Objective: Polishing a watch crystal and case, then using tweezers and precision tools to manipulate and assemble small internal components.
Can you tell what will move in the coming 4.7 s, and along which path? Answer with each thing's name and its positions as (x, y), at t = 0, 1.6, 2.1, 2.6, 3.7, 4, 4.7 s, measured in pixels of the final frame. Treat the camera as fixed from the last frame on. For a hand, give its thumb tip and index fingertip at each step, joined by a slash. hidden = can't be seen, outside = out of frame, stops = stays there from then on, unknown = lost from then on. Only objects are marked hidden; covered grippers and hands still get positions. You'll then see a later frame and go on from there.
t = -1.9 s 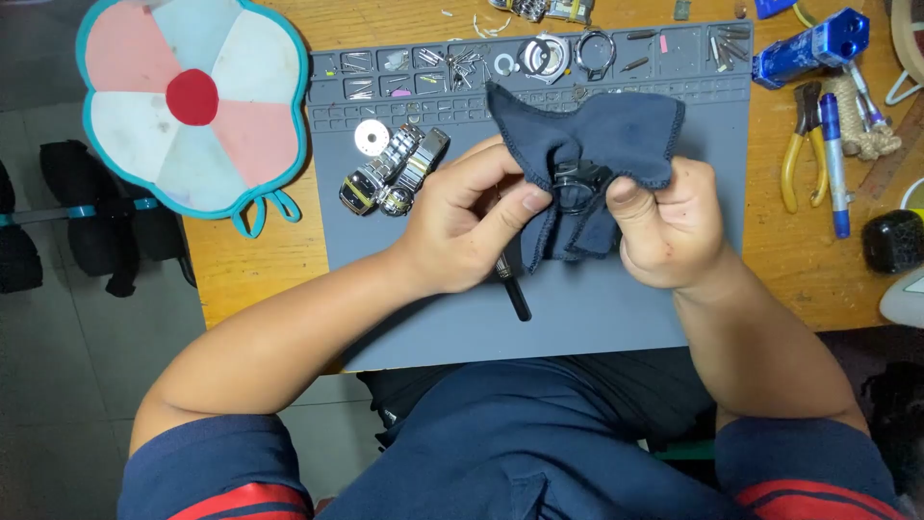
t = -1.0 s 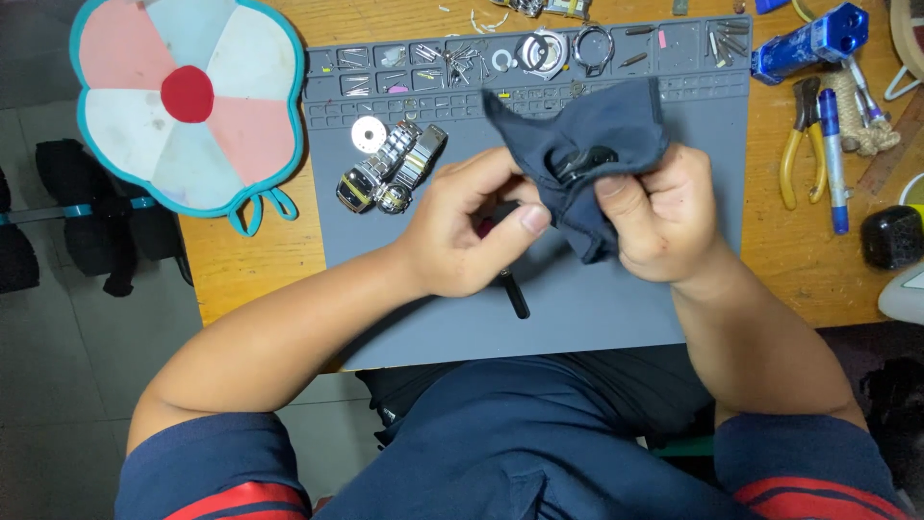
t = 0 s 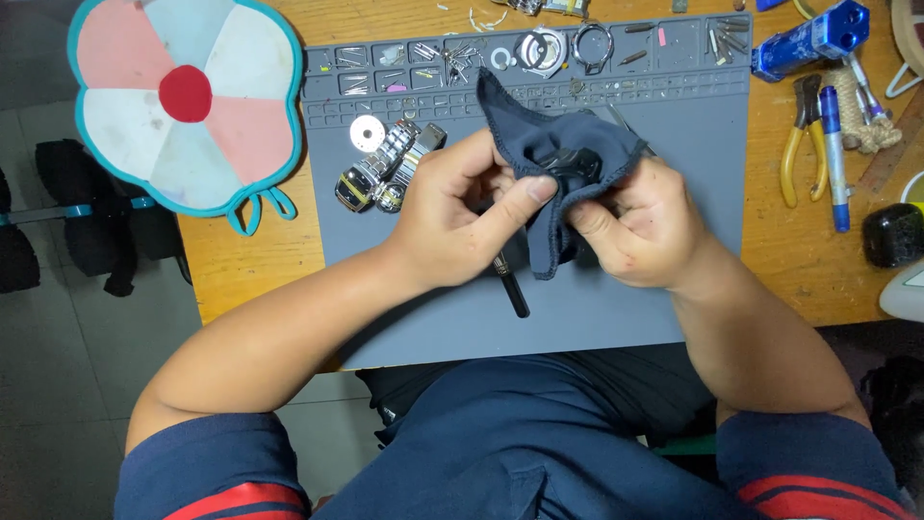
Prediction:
dark blue polishing cloth: (556, 159) (606, 188) (629, 190) (772, 148) (334, 131) (215, 127) (215, 127)
black watch case: (572, 166) (583, 187) (563, 171) (518, 187) stops
left hand: (543, 183)/(523, 188) (559, 242)/(541, 117) (573, 224)/(560, 117) (517, 220)/(514, 154) unknown
right hand: (565, 200)/(555, 172) (621, 223)/(588, 186) (623, 214)/(601, 180) (878, 182)/(820, 96) (768, 121)/(736, 137) (659, 173)/(670, 136) (625, 37)/(691, 87)

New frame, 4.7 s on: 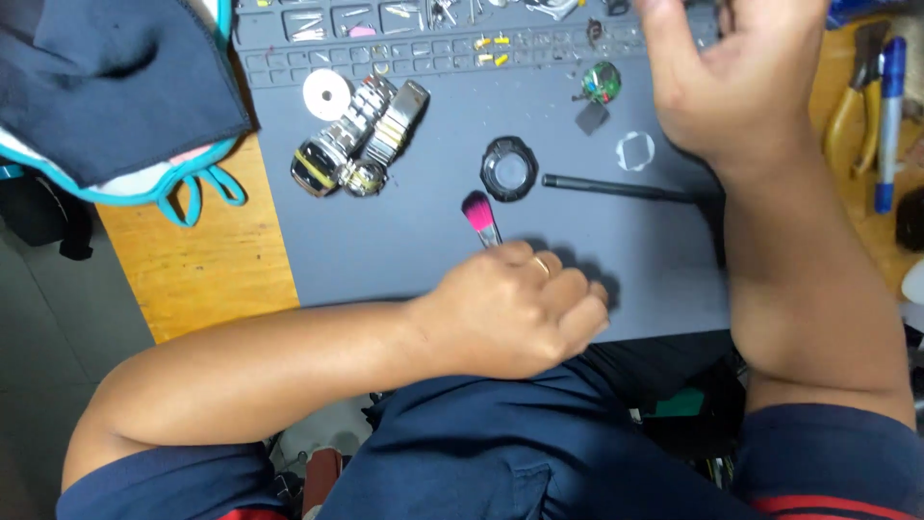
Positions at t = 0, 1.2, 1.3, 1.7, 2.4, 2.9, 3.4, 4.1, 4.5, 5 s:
dark blue polishing cloth: (113, 84) (113, 84) (113, 84) (85, 61) (378, 307) (519, 242) (524, 238) (532, 246) (484, 241) (482, 253)
metal tweezers: hidden outside (686, 3) (680, 35) (786, 25) (674, 262) (623, 287) (779, 264) (717, 244) (701, 261)
small yellow watch button: hidden (590, 13) (606, 24) (596, 57) (648, 37) (531, 218) hidden hidden hidden hidden
left hand: (603, 299)/(569, 310) (606, 302)/(545, 298) (503, 208)/(461, 199) (200, 115)/(180, 108) (234, 263)/(272, 228) (449, 167)/(519, 147) (507, 175)/(534, 145) (505, 189)/(510, 199) (446, 204)/(472, 209) (442, 194)/(464, 198)
right hand: outside/(739, 47) (635, 3)/(644, 11) (658, 7)/outside (647, 43)/(644, 28) (728, 23)/(719, 10) (603, 228)/(614, 209) (564, 246)/(565, 228) (695, 240)/(721, 200) (656, 231)/(671, 201) (643, 253)/(664, 214)

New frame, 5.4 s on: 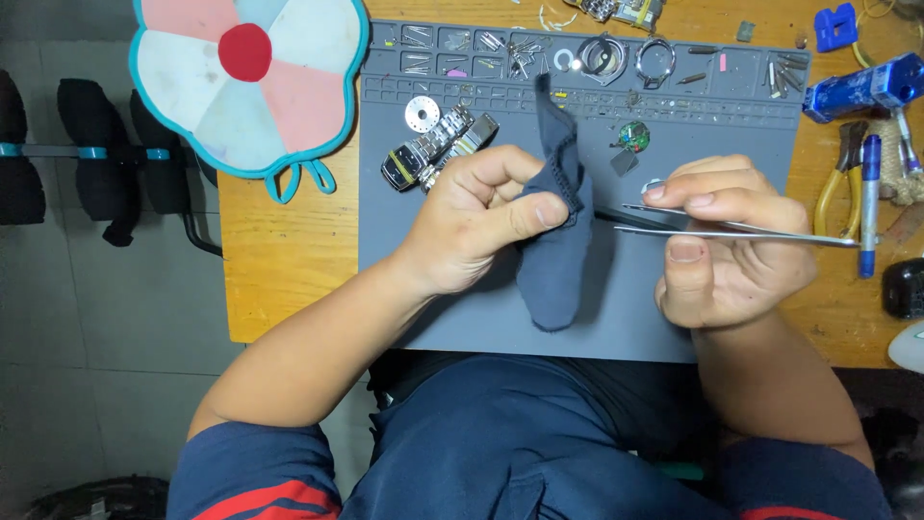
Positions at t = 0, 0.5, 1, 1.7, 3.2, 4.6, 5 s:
dark blue polishing cloth: (556, 217) (571, 224) (554, 232) (568, 239) (574, 266) hidden (361, 153)
metal tweezers: (733, 230) (763, 244) (766, 244) (770, 246) (696, 214) (658, 149) (614, 130)
small yellow watch button: hidden hidden hidden hidden (585, 225) (576, 180) (557, 161)
left hand: (556, 210)/(549, 205) (568, 213)/(578, 202) (538, 176)/(528, 223) (560, 198)/(558, 233) (566, 195)/(519, 232) unknown
right hand: (686, 234)/(704, 208) (706, 246)/(733, 220) (706, 244)/(737, 218) (711, 249)/(738, 218) (639, 214)/(648, 194) (617, 153)/(618, 145) (588, 139)/(587, 132)

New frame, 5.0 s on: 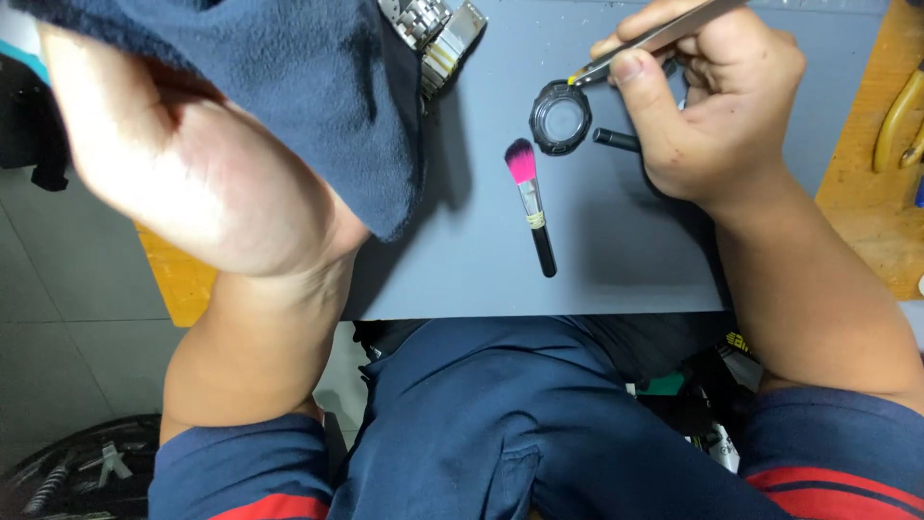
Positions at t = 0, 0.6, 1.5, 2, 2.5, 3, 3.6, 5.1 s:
dark blue polishing cloth: (296, 87) (299, 100) (323, 107) (340, 111) (205, 42) (112, 16) stops
black watch case: (560, 117) (560, 117) (560, 117) (560, 117) (560, 117) (560, 117) (560, 117) (570, 147)
metal tweezers: (664, 35) (640, 58) (647, 64) (681, 37) (746, 34) (651, 55) (613, 69) (659, 18)
small yellow watch button: (572, 81) (559, 90) (547, 72) (547, 72) (547, 72) (547, 72) (545, 73) (580, 40)
left hand: (213, 101)/outside (312, 140)/(356, 68) (383, 127)/(366, 104) (291, 66)/(259, 69) outside (620, 286)/(577, 290) (591, 191)/(520, 154) (579, 188)/(556, 114)
right hand: (625, 50)/(622, 40) (599, 69)/(592, 67) (610, 73)/(605, 66) (688, 37)/(689, 54) (706, 47)/(726, 12) (615, 64)/(623, 46) (586, 67)/(598, 57) (637, 22)/(639, 12)

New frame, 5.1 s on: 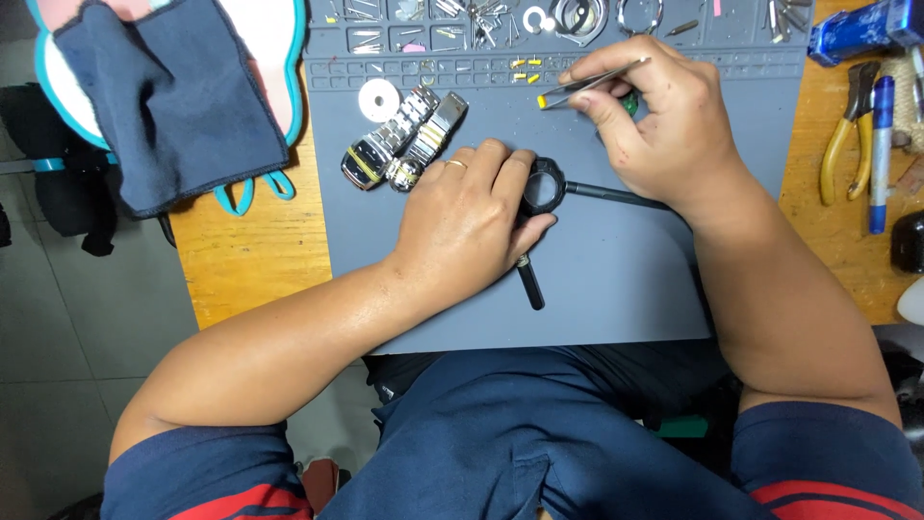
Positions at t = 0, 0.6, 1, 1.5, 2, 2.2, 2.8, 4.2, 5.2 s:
black watch case: (540, 186) (543, 178) (537, 160) (543, 159) (542, 156) (538, 157) (522, 158) (525, 170) (507, 149)
metal tweezers: (593, 82) (659, 66) (662, 110) (660, 107) (661, 101) (655, 106) (638, 124) (603, 184) (656, 99)
small yellow watch button: (541, 101) (575, 89) (561, 135) (562, 143) (565, 135) (561, 136) (546, 141) (548, 155) (633, 144)
left hand: (550, 220)/(523, 160) (544, 206)/(548, 151) (546, 177)/(549, 134) (541, 173)/(550, 136) (544, 174)/(551, 132) (557, 178)/(549, 135) (549, 151)/(524, 151) (557, 169)/(545, 163) (522, 135)/(520, 143)
right hand: (578, 86)/(576, 79) (624, 72)/(634, 56) (625, 114)/(638, 96) (625, 112)/(635, 96) (624, 103)/(631, 93) (619, 106)/(625, 99) (601, 123)/(615, 110) (579, 168)/(560, 153) (631, 89)/(628, 72)

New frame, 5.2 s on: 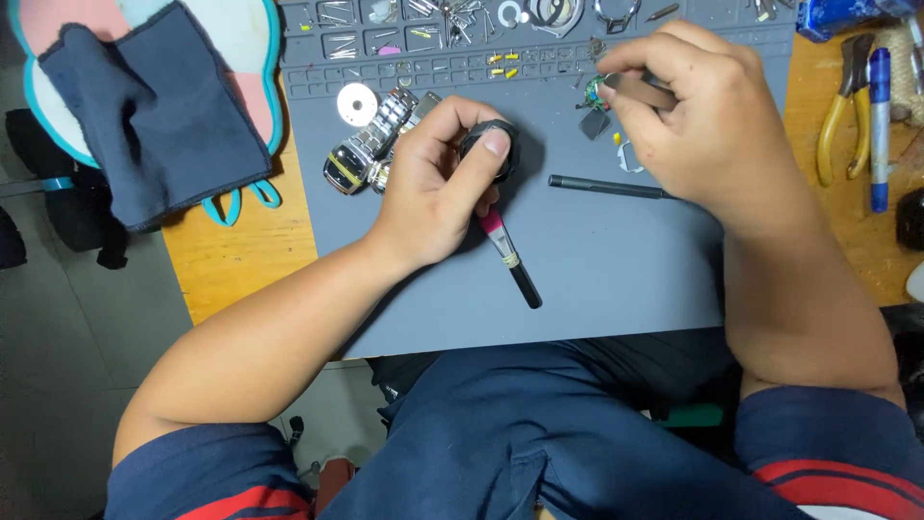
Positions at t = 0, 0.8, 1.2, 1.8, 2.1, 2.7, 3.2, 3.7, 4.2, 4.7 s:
black watch case: (488, 150) (507, 165) (503, 167) (522, 168) (525, 169) (522, 173) (518, 185) (489, 157) (516, 190) (524, 189)
metal tweezers: (638, 91) (617, 132) (612, 136) (598, 188) (594, 190) (577, 196) (594, 178) (516, 286) (741, 178) (745, 54)
small yellow watch button: (618, 139) hidden hidden (552, 159) (546, 158) (540, 161) (540, 177) hidden hidden hidden
pink-bristled brush with black handle: (510, 256) (510, 256) (510, 256) (510, 256) (510, 256) (510, 256) (510, 256) (503, 247) (729, 149) (716, 123)
left hand: (499, 137)/(500, 144) (522, 160)/(522, 160) (518, 154)/(523, 151) (533, 174)/(536, 141) (534, 180)/(540, 144) (532, 184)/(542, 148) (538, 185)/(550, 166) (497, 140)/(515, 147) (525, 181)/(516, 189) (535, 189)/(529, 185)
right hand: (613, 82)/(608, 65) (611, 147)/(620, 126) (626, 153)/(627, 131) (567, 153)/(552, 153) (564, 147)/(552, 156) (561, 158)/(551, 168) (565, 160)/(562, 169) (515, 292)/(518, 265) (725, 191)/(738, 169) (738, 60)/(711, 47)

